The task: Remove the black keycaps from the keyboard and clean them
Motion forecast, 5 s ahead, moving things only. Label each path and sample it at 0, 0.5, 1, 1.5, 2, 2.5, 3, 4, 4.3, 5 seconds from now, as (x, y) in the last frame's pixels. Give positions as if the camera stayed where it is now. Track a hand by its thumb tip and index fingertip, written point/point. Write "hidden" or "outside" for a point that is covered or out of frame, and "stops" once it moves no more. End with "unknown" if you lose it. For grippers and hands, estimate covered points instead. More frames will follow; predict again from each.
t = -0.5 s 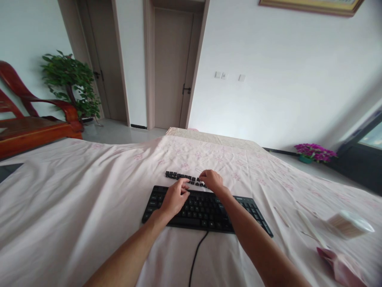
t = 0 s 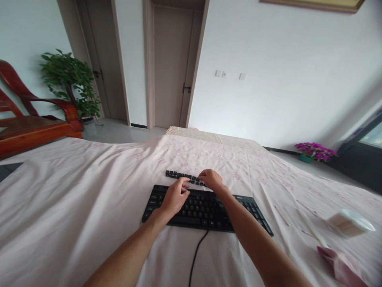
small black keycap: hidden hidden hidden hidden hidden hidden hidden (194, 188) (194, 189) (204, 179)
left hand: (186, 191)/(190, 180) (187, 191)/(191, 180) (188, 193)/(192, 185) (189, 195)/(195, 193) (193, 197)/(195, 198) (199, 199)/(200, 197) (197, 194)/(198, 192) (195, 191)/(192, 181) (195, 191)/(192, 181) (192, 194)/(197, 187)
right hand: (200, 177)/(200, 178) (202, 171)/(202, 177) (202, 174)/(195, 179) (199, 183)/(194, 192) (197, 187)/(194, 196) (208, 185)/(201, 195) (208, 187)/(197, 188) (197, 190)/(195, 187) (197, 191)/(196, 189) (206, 179)/(206, 178)

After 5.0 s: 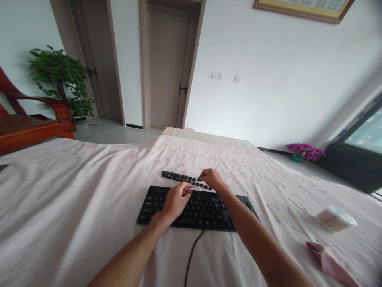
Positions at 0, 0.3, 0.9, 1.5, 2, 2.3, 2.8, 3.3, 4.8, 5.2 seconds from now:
small black keycap: hidden hidden hidden hidden hidden hidden hidden (195, 189) (211, 189) (211, 189)
thin white prying stick: (191, 188) (191, 188) (191, 188) (194, 189) hidden hidden hidden (195, 185) (196, 186) (200, 189)
left hand: (188, 194)/(193, 187) (188, 194)/(193, 187) (188, 194)/(193, 187) (191, 197)/(195, 192) (198, 198)/(196, 199) (201, 199)/(198, 199) (198, 198)/(200, 189) (196, 193)/(195, 179) (194, 191)/(198, 186) (196, 197)/(203, 192)
right hand: (202, 179)/(201, 178) (200, 180)/(199, 179) (202, 168)/(200, 177) (200, 183)/(195, 188) (198, 191)/(193, 195) (201, 188)/(198, 198) (205, 188)/(198, 187) (198, 188)/(197, 189) (210, 169)/(205, 176) (205, 189)/(203, 190)

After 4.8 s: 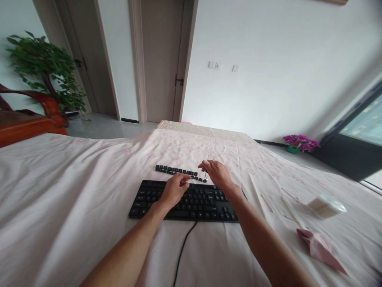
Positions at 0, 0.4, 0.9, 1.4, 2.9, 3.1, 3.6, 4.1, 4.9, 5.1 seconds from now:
thin white prying stick: (190, 179) (194, 182) hidden hidden (191, 180) (191, 179) (194, 180) (196, 183) (198, 183) (199, 182)
left hand: (187, 184)/(191, 178) (190, 189)/(196, 185) (194, 193)/(195, 192) (198, 190)/(199, 189) (190, 184)/(193, 176) (190, 184)/(193, 176) (190, 185)/(195, 179) (192, 187)/(197, 183) (206, 190)/(205, 191) (202, 188)/(203, 181)
right hand: (204, 162)/(199, 168) (198, 181)/(197, 182) (195, 185)/(192, 187) (203, 183)/(200, 188) (202, 173)/(201, 173) (202, 172)/(202, 173) (209, 166)/(203, 171) (203, 180)/(200, 187) (213, 179)/(205, 190) (212, 177)/(203, 179)

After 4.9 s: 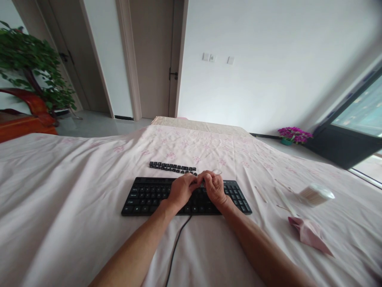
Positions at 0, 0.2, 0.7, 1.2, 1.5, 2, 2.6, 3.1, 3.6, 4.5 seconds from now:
left hand: (199, 184)/(198, 186) (195, 183)/(197, 175) (192, 181)/(190, 166) (189, 179)/(191, 169) (188, 179)/(192, 169) (190, 179)/(194, 171) (193, 184)/(199, 180) (193, 185)/(199, 182) unknown
right hand: (205, 173)/(198, 184) (204, 171)/(196, 173) (193, 178)/(191, 179) (203, 167)/(201, 167) (200, 168)/(198, 168) (205, 157)/(201, 165) (208, 169)/(206, 173) (198, 170)/(199, 177) (201, 174)/(203, 178) (209, 169)/(202, 164)

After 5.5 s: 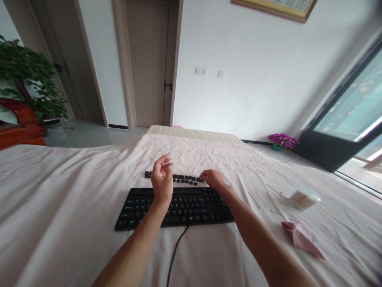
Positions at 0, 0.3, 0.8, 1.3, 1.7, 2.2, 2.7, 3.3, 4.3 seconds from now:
thin white prying stick: (167, 165) (149, 158) hidden hidden hidden hidden hidden hidden hidden
left hand: (171, 165)/(168, 156) (154, 159)/(152, 152) (118, 198)/(121, 190) (123, 201)/(126, 192) (122, 202)/(125, 193) (121, 201)/(124, 194) (121, 202)/(123, 194) (123, 202)/(127, 195) (121, 202)/(130, 196)
right hand: (202, 177)/(202, 177) (205, 175)/(204, 176) (227, 183)/(229, 189) stops

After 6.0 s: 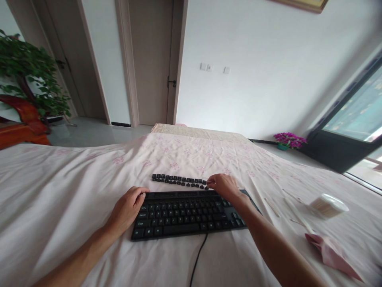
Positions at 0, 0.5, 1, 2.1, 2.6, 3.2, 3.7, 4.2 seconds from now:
right hand: (209, 185)/(208, 183) (209, 185)/(208, 185) (206, 183)/(206, 183) (199, 183)/(199, 184) (196, 183)/(196, 184) (191, 183)/(191, 184) (180, 172)/(177, 180) (155, 183)/(155, 191)

